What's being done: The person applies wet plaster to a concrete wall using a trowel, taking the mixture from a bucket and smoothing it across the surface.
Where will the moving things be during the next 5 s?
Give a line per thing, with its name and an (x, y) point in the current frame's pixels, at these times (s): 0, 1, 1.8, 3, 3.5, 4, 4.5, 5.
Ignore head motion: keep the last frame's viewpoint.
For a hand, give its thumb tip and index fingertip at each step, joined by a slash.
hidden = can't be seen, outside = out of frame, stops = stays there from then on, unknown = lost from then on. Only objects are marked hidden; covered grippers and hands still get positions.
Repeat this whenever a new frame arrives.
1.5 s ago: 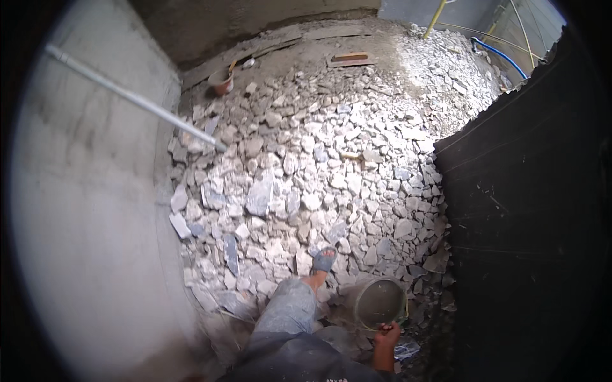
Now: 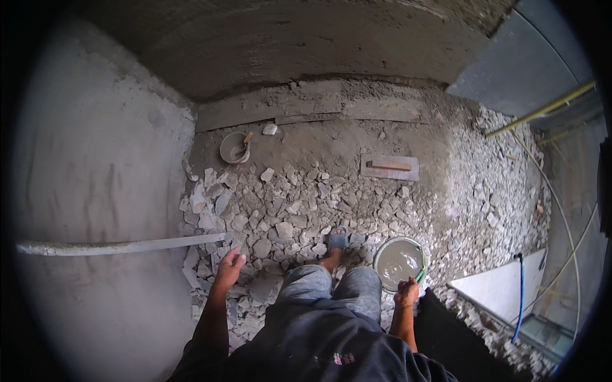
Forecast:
pale green bucket with yellow handle: (400, 265) (302, 145) (218, 192) (221, 202) (228, 199) stops
left hand: (244, 257)/(240, 250) (315, 291)/(317, 293) (291, 189)/(280, 203) (266, 189)/(258, 202) (272, 174)/(264, 187) (266, 157)/(254, 174) (245, 160)/(245, 164) (239, 171)/(237, 178)
right hand: (411, 276)/(410, 280) (317, 143)/(321, 143) (225, 183)/(227, 180) (233, 206)/(232, 203) (260, 164)/(260, 162) (259, 139)/(255, 138) (230, 163)/(226, 166) (214, 168)/(212, 170)

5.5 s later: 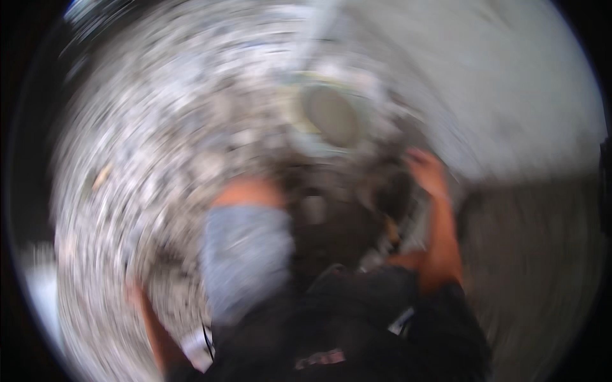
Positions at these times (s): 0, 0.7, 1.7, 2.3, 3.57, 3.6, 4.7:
small reddish mortar bucket: (390, 194) (390, 194) (390, 194) (390, 194) (383, 194) (384, 194) (373, 193)
pointed trowel with wooden handle: (391, 222) (391, 222) (391, 222) (391, 222) (384, 210) (384, 210) (392, 201)
rectangular plastering float: (196, 348) hidden (424, 197) (412, 267) (363, 263) stops
left hand: (165, 204)/(156, 191) (154, 174)/(148, 168) (405, 193)/(425, 192) (312, 119)/(307, 117) (374, 185)/(372, 184) (377, 186)/(375, 185) (408, 171)/(391, 172)
right hand: (408, 161)/(409, 152) (359, 147)/(361, 146) (415, 201)/(423, 191) (417, 276)/(417, 278) (390, 236)/(394, 241) (390, 231)/(395, 236) (397, 220)/(399, 215)

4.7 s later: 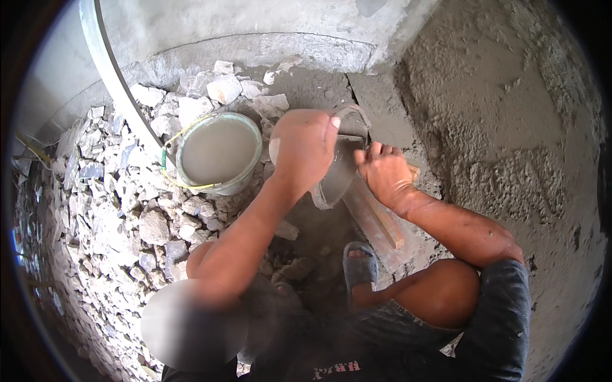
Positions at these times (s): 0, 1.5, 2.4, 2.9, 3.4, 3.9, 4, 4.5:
small reddish mortar bucket: (330, 159) (284, 124) (341, 145) (324, 127) (332, 123) (322, 112) (320, 104) (327, 118)
pointed trowel with wooden handle: (352, 153) (354, 183) (357, 134) (341, 143) (353, 124) (356, 135) (362, 115) (344, 159)
left hand: (336, 118)/(322, 131) (221, 113)/(235, 109) (305, 111)/(300, 128) (276, 99)/(280, 114) (299, 103)/(306, 99) (279, 106)/(279, 114) (281, 96)/(279, 109) (295, 110)/(294, 119)
right hand: (373, 163)/(371, 156) (388, 188)/(382, 184) (381, 144)/(379, 135) (373, 163)/(368, 153) (374, 135)/(373, 126) (376, 164)/(376, 163) (389, 145)/(393, 144) (356, 157)/(359, 172)

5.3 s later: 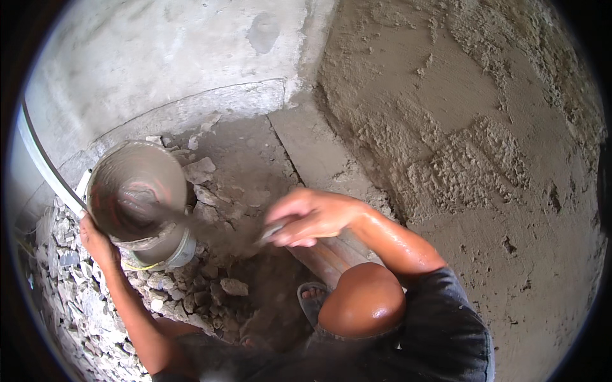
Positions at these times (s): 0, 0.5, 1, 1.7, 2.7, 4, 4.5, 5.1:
small reddish mortar bucket: (137, 194) (158, 184) (179, 206) (196, 201) (171, 204) (121, 319) (161, 225) (282, 192)
pointed trowel with wooden handle: (251, 239) (408, 206) (355, 212) (453, 145) (373, 188) (142, 307) (175, 241) (421, 331)
left hand: (88, 214)/(96, 208) (106, 198)/(117, 196) (121, 201)/(135, 205) (141, 192)/(152, 203) (115, 203)/(127, 216) (102, 333)/(100, 329) (103, 232)/(113, 227) (255, 167)/(246, 179)
right hand: (280, 238)/(278, 241) (422, 230)/(423, 237) (372, 227)/(377, 228) (469, 164)/(475, 163) (392, 219)/(394, 218) (276, 237)/(276, 215) (241, 254)/(237, 241) (426, 333)/(415, 344)

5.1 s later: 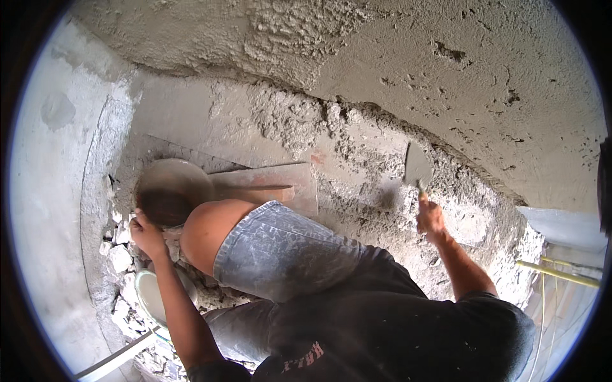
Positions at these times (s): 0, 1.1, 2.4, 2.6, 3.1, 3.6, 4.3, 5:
small reddish mortar bucket: (173, 192) (171, 166) (174, 172) (171, 171) (171, 169) (167, 175) (168, 171) (163, 177)
pointed trowel with wooden handle: (419, 176) (261, 127) (219, 174) (271, 131) (290, 103) (222, 159) (230, 82) (217, 134)
left hand: (137, 208)/(145, 217) (165, 149)/(168, 160) (160, 164)/(165, 173) (158, 165)/(164, 175) (155, 161)/(161, 171) (152, 164)/(157, 173) (150, 160)/(156, 168) (152, 165)/(158, 174)
right hand: (418, 192)/(415, 207) (264, 137)/(266, 128) (246, 177)/(240, 166) (298, 154)/(290, 142) (291, 102)/(309, 115) (244, 145)/(245, 135) (242, 96)/(252, 93) (234, 151)/(245, 146)

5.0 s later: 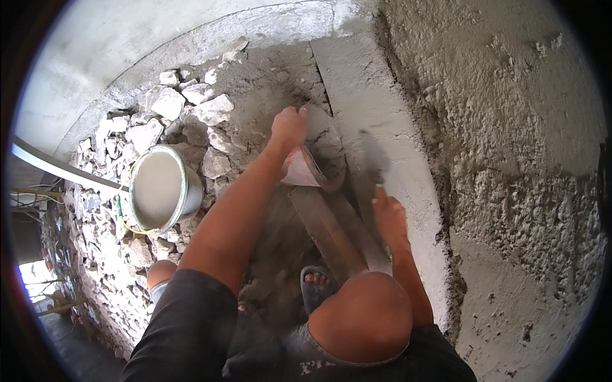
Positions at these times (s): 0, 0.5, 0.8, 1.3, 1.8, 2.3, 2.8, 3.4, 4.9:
small reddish mortar bucket: (314, 150) (253, 178) (253, 178) (253, 178) (268, 172) (274, 175) (273, 168) (259, 179) (259, 184)
pointed trowel with wooden handle: (376, 170) (303, 188) (264, 174) (269, 174) (274, 174) (287, 169) (285, 167) (276, 189) (274, 182)
left hand: (301, 109)/(292, 118) (193, 157)/(189, 160) (159, 188)/(160, 186) (227, 180)/(230, 180) (246, 182)/(244, 190) (256, 180)/(250, 185) (252, 177)/(247, 181) (239, 183)/(231, 187) (237, 191)/(231, 195)
right hand: (372, 201)/(379, 205) (323, 201)/(331, 197) (278, 174)/(279, 176) (267, 174)/(266, 173) (302, 178)/(309, 168) (317, 184)/(324, 180) (309, 183)/(319, 182) (291, 206)/(299, 202) (294, 205)/(299, 200)

